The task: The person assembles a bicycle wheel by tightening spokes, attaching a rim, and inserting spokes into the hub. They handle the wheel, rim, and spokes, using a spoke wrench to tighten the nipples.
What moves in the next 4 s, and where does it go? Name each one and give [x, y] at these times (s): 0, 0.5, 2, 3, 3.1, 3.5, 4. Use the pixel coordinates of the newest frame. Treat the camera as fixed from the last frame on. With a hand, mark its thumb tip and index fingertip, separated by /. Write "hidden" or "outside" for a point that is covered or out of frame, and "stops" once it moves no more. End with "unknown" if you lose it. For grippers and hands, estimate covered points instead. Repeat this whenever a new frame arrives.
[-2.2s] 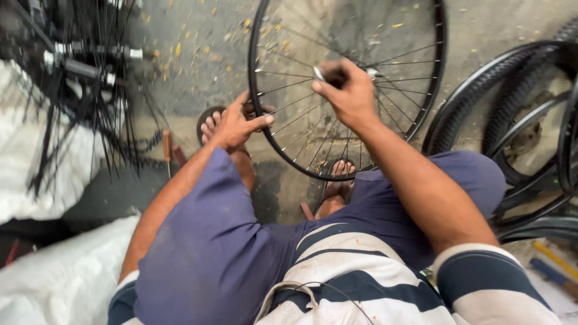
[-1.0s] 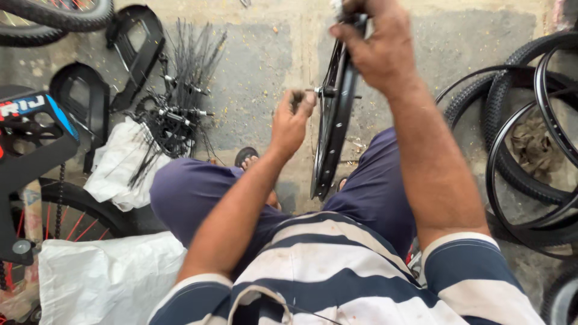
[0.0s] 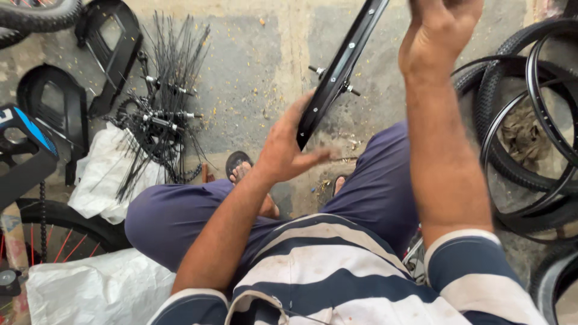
black spoked bicycle wheel: [338, 77] [326, 76] [330, 92] [323, 91] [322, 89] [342, 46] [382, 31]
left hand: [323, 151]/[304, 101] [316, 139]/[310, 107] [304, 87]/[303, 99] [295, 81]/[291, 90] [295, 71]/[285, 71] [353, 115]/[344, 63] [331, 145]/[302, 97]
right hand: outside [352, 84]/[350, 92] [342, 85]/[338, 89] [334, 79]/[327, 88] [333, 78]/[326, 85] [325, 76]/[317, 79] [370, 58]/[335, 60]

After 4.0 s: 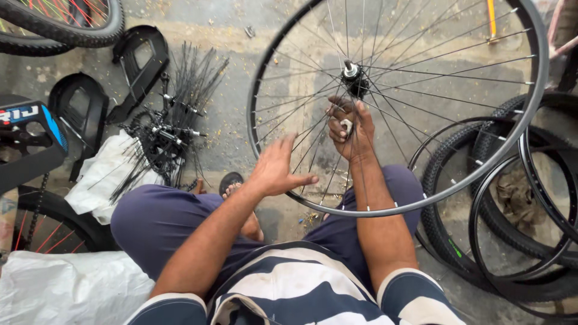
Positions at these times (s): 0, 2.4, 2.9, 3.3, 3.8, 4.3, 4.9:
small metal spoke wrench: [346, 127] hidden hidden [311, 123] [374, 206] [358, 257] hidden
right hand: [362, 103]/[332, 101] [315, 103]/[321, 102] [314, 111]/[318, 109] [298, 129]/[303, 119] [362, 203]/[368, 203] [350, 257]/[356, 255] [477, 201]/[501, 197]

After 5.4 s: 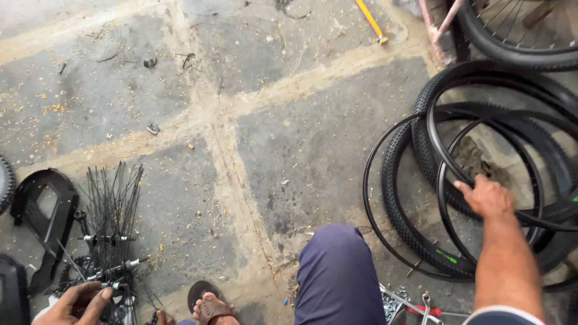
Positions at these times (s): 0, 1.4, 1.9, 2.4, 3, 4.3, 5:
bare black wheel rim: [510, 149] outside [109, 267] [100, 261] [115, 239] [131, 223] [131, 219]
left hand: [105, 293]/[95, 291] [249, 276]/[238, 234] [173, 238]/[181, 226] [185, 235]/[192, 222] [187, 229]/[191, 218] [180, 243]/[186, 229] [173, 242]/[179, 230]
right hand: [456, 182]/[479, 182] [188, 161]/[199, 159] [261, 290]/[240, 277] [240, 294]/[240, 276] [243, 278]/[248, 264] [236, 284]/[242, 274] [225, 296]/[229, 279]

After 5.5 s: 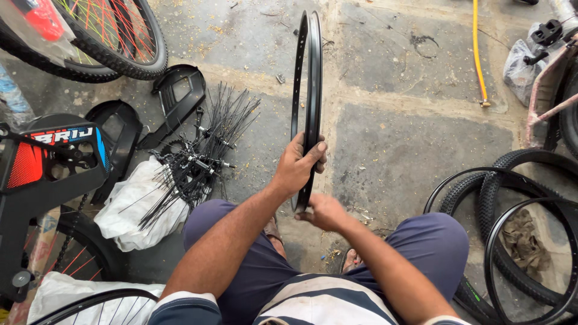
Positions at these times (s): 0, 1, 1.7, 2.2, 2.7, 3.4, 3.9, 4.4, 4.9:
bare black wheel rim: [307, 114] [307, 111] [333, 120] [362, 163] [331, 172] [331, 166] stops
left hand: [323, 144]/[323, 141] [322, 145]/[322, 143] [343, 198]/[340, 177] [336, 216]/[339, 191] [329, 219]/[333, 196] [192, 168]/[182, 167] [225, 167]/[186, 151] [224, 171]/[193, 147] [216, 176]/[198, 159]
right hand: [295, 218]/[301, 210] [300, 205]/[301, 196] [397, 141]/[390, 132] [423, 184]/[435, 184] [364, 222]/[373, 224] [390, 207]/[400, 201] unknown

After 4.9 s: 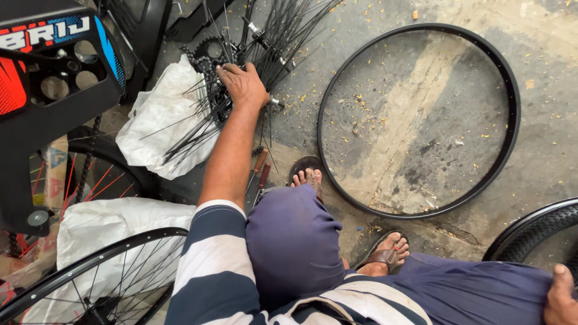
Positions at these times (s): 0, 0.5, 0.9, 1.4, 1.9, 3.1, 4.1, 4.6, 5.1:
black hub with loose spokes: [242, 83] [243, 96] [223, 87] [243, 54] [392, 159] [539, 85] [555, 155] [430, 176] [411, 185]
left hand: [262, 93]/[242, 65] [264, 108]/[244, 89] [242, 88]/[223, 75] outside [414, 133]/[414, 124] [399, 183]/[412, 152] [452, 213]/[457, 194] [505, 183]/[503, 154] [480, 169]/[454, 152]
right hand: [541, 259]/[566, 263] [549, 261]/[577, 265] [550, 261]/outside [542, 257]/[574, 256] [369, 210]/[462, 129] outside outside outside [387, 205]/[462, 123]

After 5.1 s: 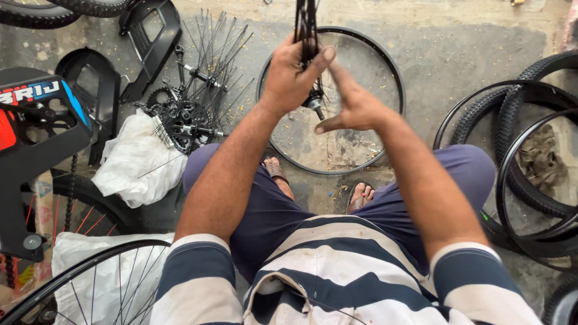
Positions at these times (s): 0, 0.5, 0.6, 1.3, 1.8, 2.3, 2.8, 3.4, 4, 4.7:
black hub with loose spokes: [312, 96] [313, 97] [304, 90] [328, 106] [329, 105] [323, 105] [328, 110] stops
left hand: [331, 54]/[321, 60] [320, 37]/[316, 52] [303, 27]/[301, 46] [332, 70]/[330, 76] [332, 109]/[319, 113] [332, 139]/[319, 127] [335, 135]/[328, 147] [332, 134]/[326, 146] [321, 139]/[315, 138] [339, 134]/[336, 140]
right hand: [316, 130]/[327, 51] [297, 135]/[297, 131] [313, 144]/[314, 145] [342, 165]/[347, 171] [330, 162]/[332, 171] [331, 180]/[328, 168] [322, 113]/[321, 114] [338, 120]/[343, 107] [311, 111]/[310, 115] [331, 103]/[326, 93]

